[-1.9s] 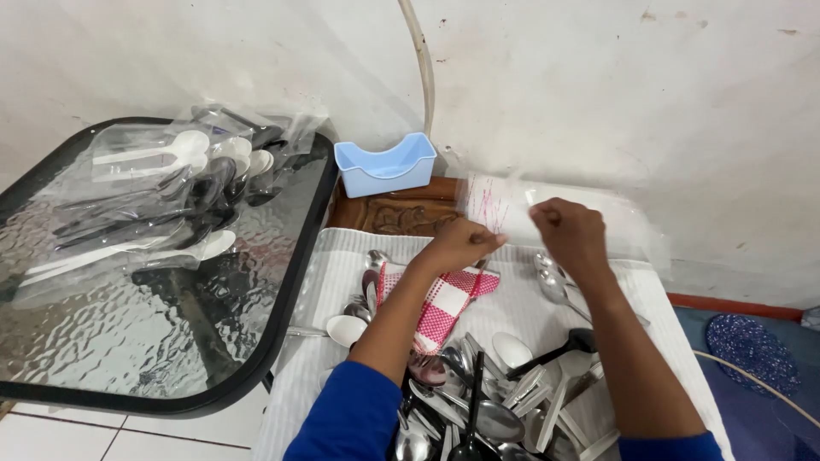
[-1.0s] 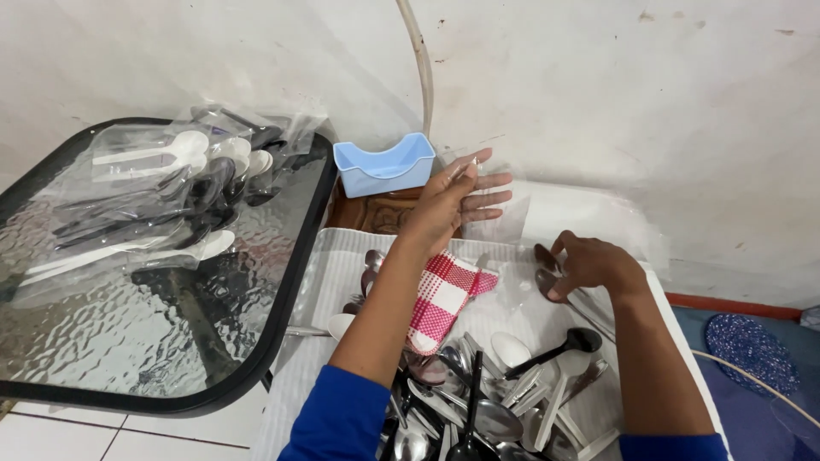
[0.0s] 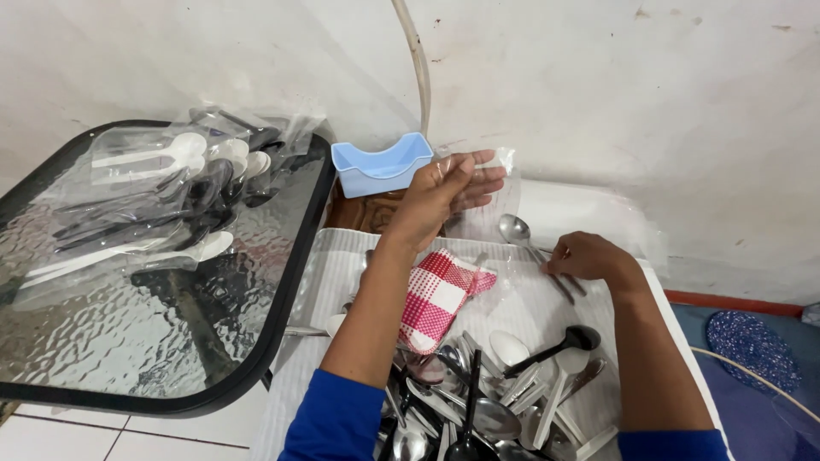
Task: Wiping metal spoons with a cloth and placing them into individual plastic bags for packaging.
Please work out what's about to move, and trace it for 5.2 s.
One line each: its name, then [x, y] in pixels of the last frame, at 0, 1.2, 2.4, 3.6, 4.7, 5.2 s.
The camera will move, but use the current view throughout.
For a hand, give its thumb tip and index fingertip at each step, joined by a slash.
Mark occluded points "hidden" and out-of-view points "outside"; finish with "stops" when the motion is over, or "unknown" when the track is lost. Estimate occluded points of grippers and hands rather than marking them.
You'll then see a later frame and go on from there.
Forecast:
clear plastic bag: [479, 215] [485, 235] [498, 243] [492, 229] [492, 239] [498, 237]
metal spoon: [536, 254] [595, 165] [544, 206] [496, 251] [498, 255] [496, 259]
metal spoon: [550, 261] [550, 261] [550, 261] [524, 235] [565, 186] [512, 224]
left hand: [472, 158]/[492, 151] [498, 190]/[500, 169] [515, 178]/[532, 182] [505, 185]/[521, 172] [527, 205]/[534, 181] [530, 226]/[517, 175]
right hand: [543, 273]/[556, 266] [651, 141]/[670, 138] [581, 168]/[611, 158] [550, 245]/[555, 242] [630, 149]/[642, 144] [547, 181]/[551, 172]

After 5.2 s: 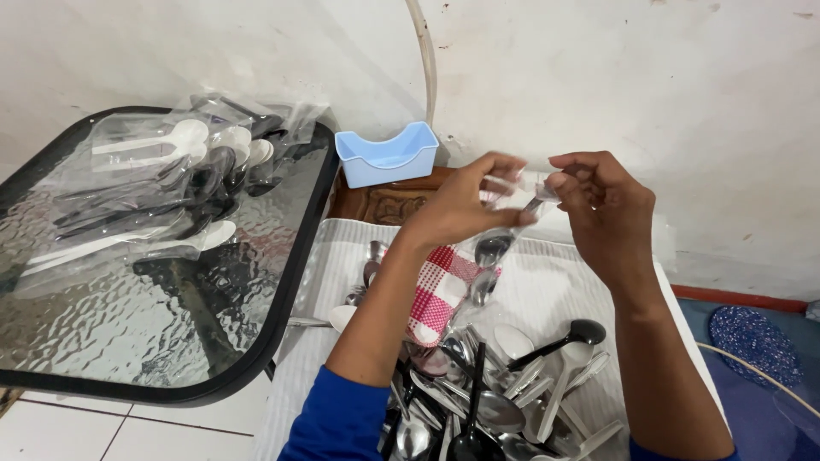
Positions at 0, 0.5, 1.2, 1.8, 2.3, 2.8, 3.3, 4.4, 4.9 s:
clear plastic bag: [502, 230] [509, 224] [509, 204] [525, 186] [536, 179] [528, 180] [530, 174] [525, 182] [517, 214]
metal spoon: [501, 254] [505, 259] [519, 246] [527, 231] [533, 231] [523, 226] [528, 214] [520, 227] [517, 234]
metal spoon: [519, 218] [522, 215] [494, 246] [487, 234] [499, 228] [500, 224] [507, 213] [499, 226] [497, 234]
left hand: [537, 219]/[524, 167] [522, 231]/[520, 217] [520, 182]/[522, 179] [515, 181]/[512, 168] [512, 184]/[495, 175] [511, 170]/[503, 165] [508, 165]/[499, 158] [507, 162]/[490, 156] [509, 184]/[506, 158]
right hand: [554, 173]/[559, 164] [564, 163]/[588, 159] [528, 221]/[531, 206] [541, 194]/[547, 191] [550, 183]/[566, 177] [546, 183]/[562, 180] [554, 175]/[562, 172] [546, 179]/[564, 168] [540, 195]/[547, 164]

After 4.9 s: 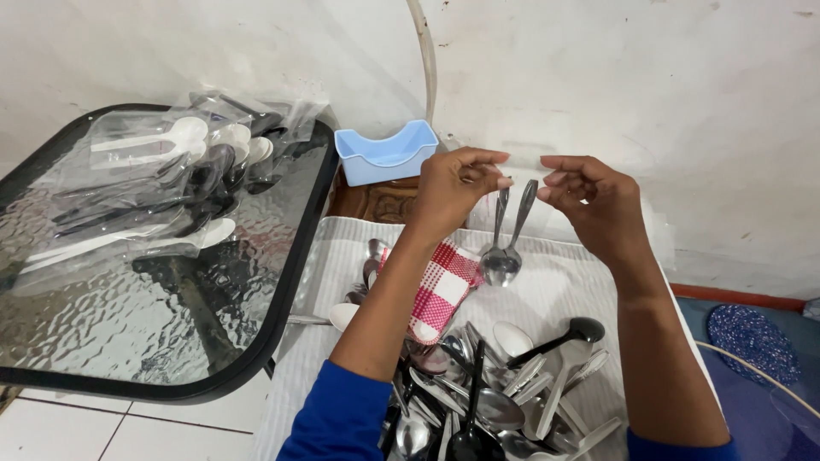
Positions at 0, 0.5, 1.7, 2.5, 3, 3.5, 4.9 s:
clear plastic bag: [516, 211] [516, 220] [510, 230] [145, 121] [119, 171] [133, 187] hidden
metal spoon: [516, 232] [517, 233] [511, 237] [144, 112] hidden hidden hidden
metal spoon: [497, 232] [498, 233] [494, 236] [140, 125] hidden hidden hidden
left hand: [509, 181]/[506, 155] [506, 180]/[504, 173] [500, 205]/[494, 204] [71, 150]/[35, 138] outside/[22, 220] [79, 186]/outside [473, 257]/[468, 246]
right hand: [540, 193]/[546, 161] [542, 192]/[544, 179] [554, 201]/[549, 183] [554, 192]/[546, 181] [546, 192]/[542, 184] [548, 195]/[542, 184] [451, 342]/[454, 344]

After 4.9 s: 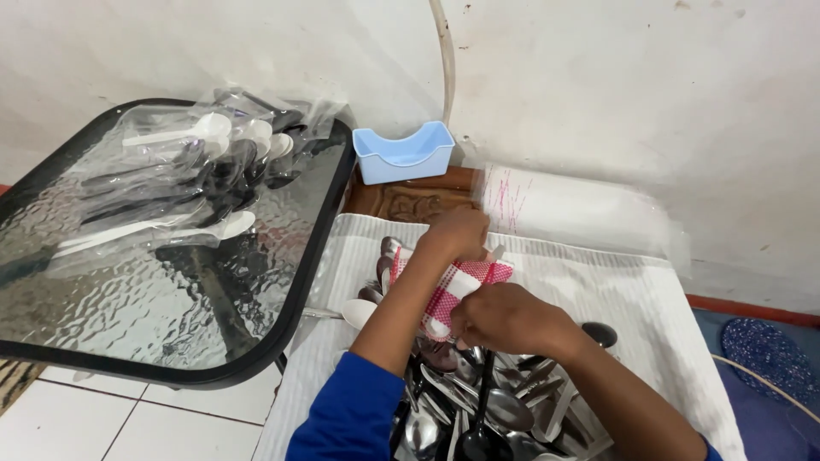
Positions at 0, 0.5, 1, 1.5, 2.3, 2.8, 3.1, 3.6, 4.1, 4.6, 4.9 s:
red and white checkered cloth: [455, 284] [452, 286] [456, 255] [464, 216] [465, 202] [463, 201] [475, 202] [495, 212] [498, 214] [505, 199] [498, 204]
small metal spoon: hidden hidden [461, 347] [499, 264] [523, 232] [514, 239] [516, 225] [509, 230] [505, 235] [515, 255] [513, 252]
left hand: [486, 259]/[481, 248] [479, 267]/[476, 249] [465, 209]/[470, 206] [456, 164]/[451, 158] [447, 161]/[432, 169] [447, 164]/[437, 171] [463, 167]/[455, 170] [482, 147]/[495, 178] [512, 198]/[503, 192] [510, 196]/[504, 179] [517, 198]/[508, 185]
right hand: [463, 341]/[465, 343] [465, 346]/[466, 343] [458, 307]/[458, 312] [517, 208]/[514, 203] [533, 189]/[538, 184] [519, 227]/[518, 224] [521, 225]/[520, 224] [514, 219]/[512, 228] [512, 222]/[510, 237] [511, 222]/[511, 244] [510, 217]/[506, 242]

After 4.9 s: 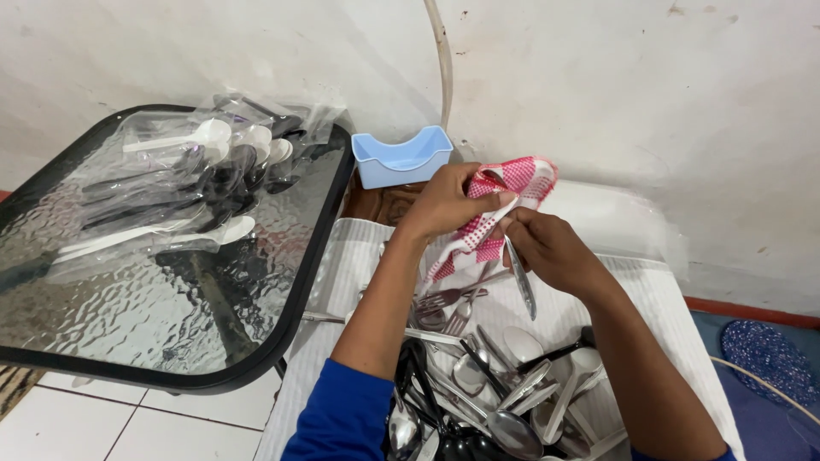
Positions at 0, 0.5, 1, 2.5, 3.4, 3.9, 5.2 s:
red and white checkered cloth: [497, 209] [508, 197] [509, 199] [506, 194] [488, 199] [497, 194] [489, 200]
small metal spoon: [512, 256] [503, 239] [506, 240] [510, 242] stops
left hand: [516, 203]/[506, 190] [508, 186]/[506, 181] [512, 179]/[506, 176] [513, 184]/[505, 180] [507, 178]/[487, 170] [514, 196]/[498, 168] [505, 169]/[489, 167]

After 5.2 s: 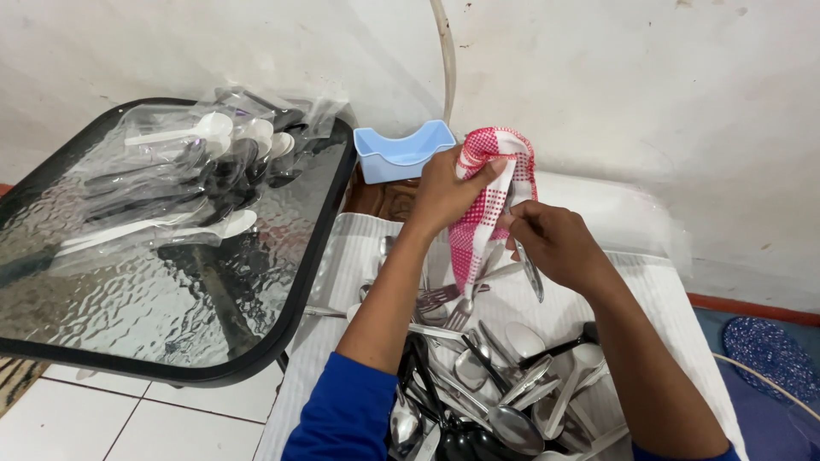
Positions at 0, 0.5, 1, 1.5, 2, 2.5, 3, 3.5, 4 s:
small metal spoon: [516, 238] [517, 241] [519, 232] [516, 232] [518, 235] [519, 237] [513, 221] [514, 208] [510, 208]
left hand: [508, 164]/[492, 162] [523, 188]/[508, 163] [510, 165]/[503, 162] [498, 154]/[485, 155] [522, 187]/[499, 155] [500, 158]/[480, 154] [507, 194]/[500, 181] [512, 178]/[498, 169] [504, 163]/[499, 158]
right hand: [514, 221]/[505, 233] [517, 225]/[509, 238] [515, 220]/[509, 232] [514, 218]/[508, 227] [517, 222]/[512, 227] [512, 220]/[509, 228] [517, 228]/[512, 233] [518, 211]/[513, 217] [510, 208]/[496, 209]

